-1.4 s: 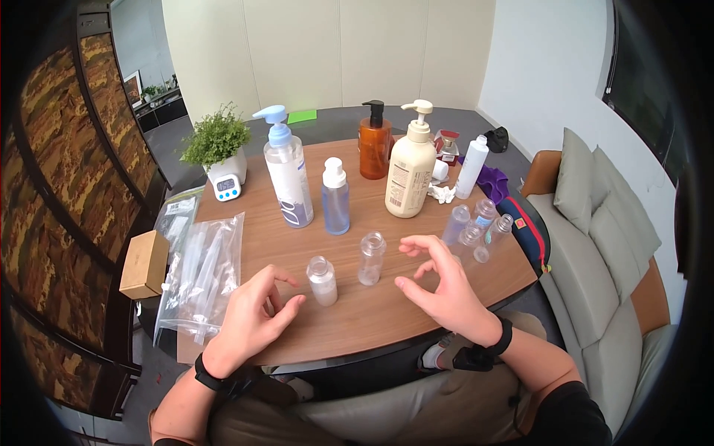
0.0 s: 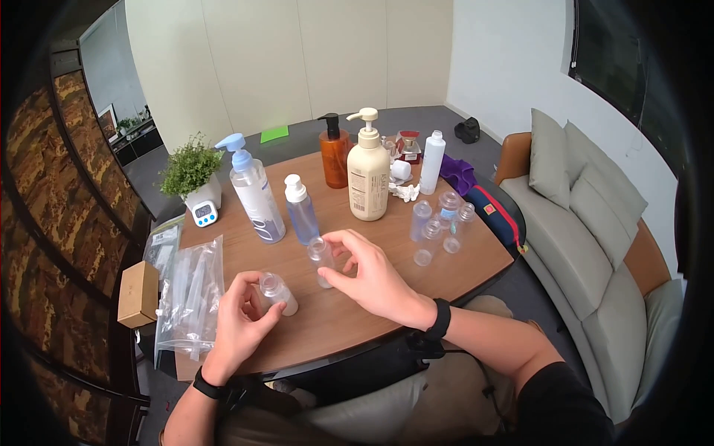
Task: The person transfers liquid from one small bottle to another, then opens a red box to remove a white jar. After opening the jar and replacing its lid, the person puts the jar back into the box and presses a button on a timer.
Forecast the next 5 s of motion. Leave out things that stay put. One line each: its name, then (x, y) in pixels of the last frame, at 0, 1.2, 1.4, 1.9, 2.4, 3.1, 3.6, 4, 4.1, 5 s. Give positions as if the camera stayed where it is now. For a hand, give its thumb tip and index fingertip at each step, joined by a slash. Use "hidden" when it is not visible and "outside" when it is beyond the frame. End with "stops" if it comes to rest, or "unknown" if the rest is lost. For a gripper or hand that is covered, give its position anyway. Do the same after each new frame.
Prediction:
small clear plastic bottle: (279, 294) (277, 294) (278, 295) (278, 294) (279, 294) (298, 303) (345, 248) (360, 218) (359, 220) (333, 243)
small clear plastic bottle: (322, 262) (316, 263) (317, 262) (315, 263) (315, 262) (315, 262) (315, 262) (316, 265) (317, 266) (306, 277)
left hand: (281, 306)/(266, 283) (281, 305)/(265, 283) (280, 306)/(264, 283) (281, 306)/(264, 284) (283, 310)/(268, 289) (304, 323)/(291, 297) (309, 311)/(292, 281) (325, 270)/(306, 247) (324, 272)/(306, 251) (315, 282)/(299, 264)
right hand: (321, 271)/(324, 241) (318, 270)/(318, 241) (318, 270)/(319, 241) (318, 272)/(318, 242) (319, 274)/(318, 268) (298, 320)/(299, 287) (335, 266)/(345, 233) (354, 235)/(360, 204) (352, 236)/(359, 207) (336, 259)/(324, 232)

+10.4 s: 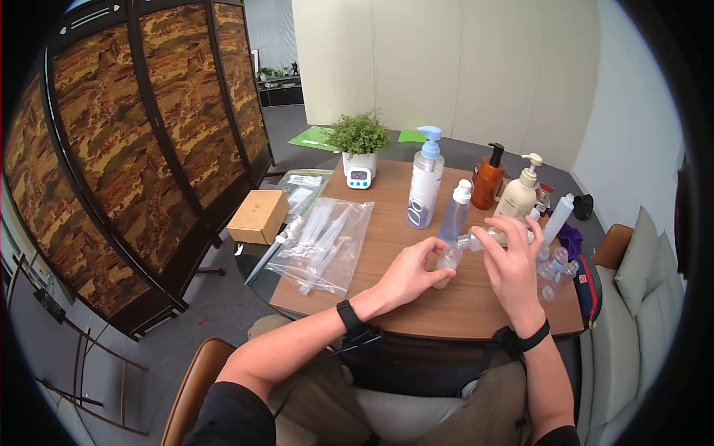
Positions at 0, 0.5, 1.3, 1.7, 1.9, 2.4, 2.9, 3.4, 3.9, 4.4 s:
small clear plastic bottle: (481, 240) (482, 239) (465, 258) (462, 257) (468, 255) (468, 255) (468, 255) (461, 261) (443, 264) (439, 271)
small clear plastic bottle: (446, 265) (446, 266) (442, 268) (444, 275) (446, 275) (463, 274) (494, 245) (491, 236) (491, 245) (477, 252)
left hand: (453, 272)/(444, 250) (453, 273)/(443, 251) (445, 276)/(442, 255) (444, 282)/(444, 260) (446, 284)/(444, 261) (462, 284)/(460, 260) (444, 262)/(437, 236) (455, 268)/(448, 244) (440, 267)/(432, 247) (441, 274)/(433, 253)
right hand: (490, 254)/(478, 230) (488, 252)/(479, 230) (459, 263)/(466, 244) (454, 268)/(458, 239) (465, 260)/(474, 236) (464, 294)/(475, 265) (484, 261)/(496, 240) (486, 252)/(495, 233) (487, 260)/(495, 239) (475, 269)/(480, 244)

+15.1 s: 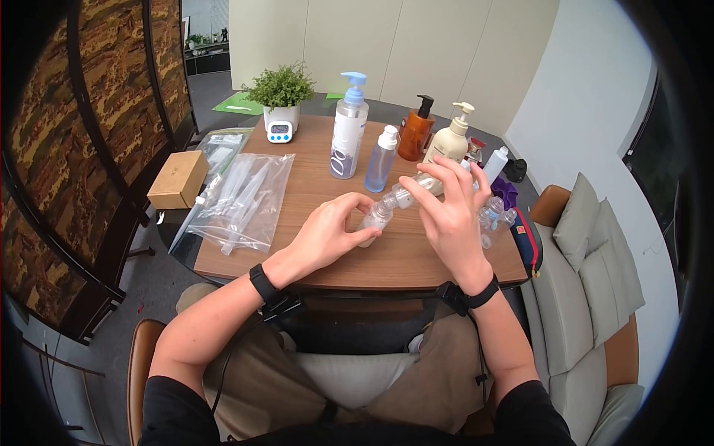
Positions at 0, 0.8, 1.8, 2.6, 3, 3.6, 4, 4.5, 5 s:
small clear plastic bottle: (374, 224) (374, 224) (373, 223) (359, 213) (366, 222) (374, 219) (370, 218) (374, 219) (381, 226)
small clear plastic bottle: (408, 192) (409, 191) (423, 194) (404, 209) (435, 207) (435, 207) (435, 207) (435, 207) hidden
left hand: (378, 233)/(370, 207) (378, 233)/(370, 207) (378, 232)/(368, 207) (363, 218)/(353, 198) (366, 227)/(356, 209) (369, 227)/(365, 203) (369, 224)/(368, 200) (369, 226)/(367, 200) (370, 230)/(366, 192)
right hand: (424, 202)/(405, 180) (425, 203)/(407, 181) (407, 213)/(407, 186) (377, 222)/(381, 193) (397, 218)/(401, 205) (390, 225)/(393, 206) (416, 192)/(402, 198) (387, 224)/(386, 202) (381, 236)/(379, 207)

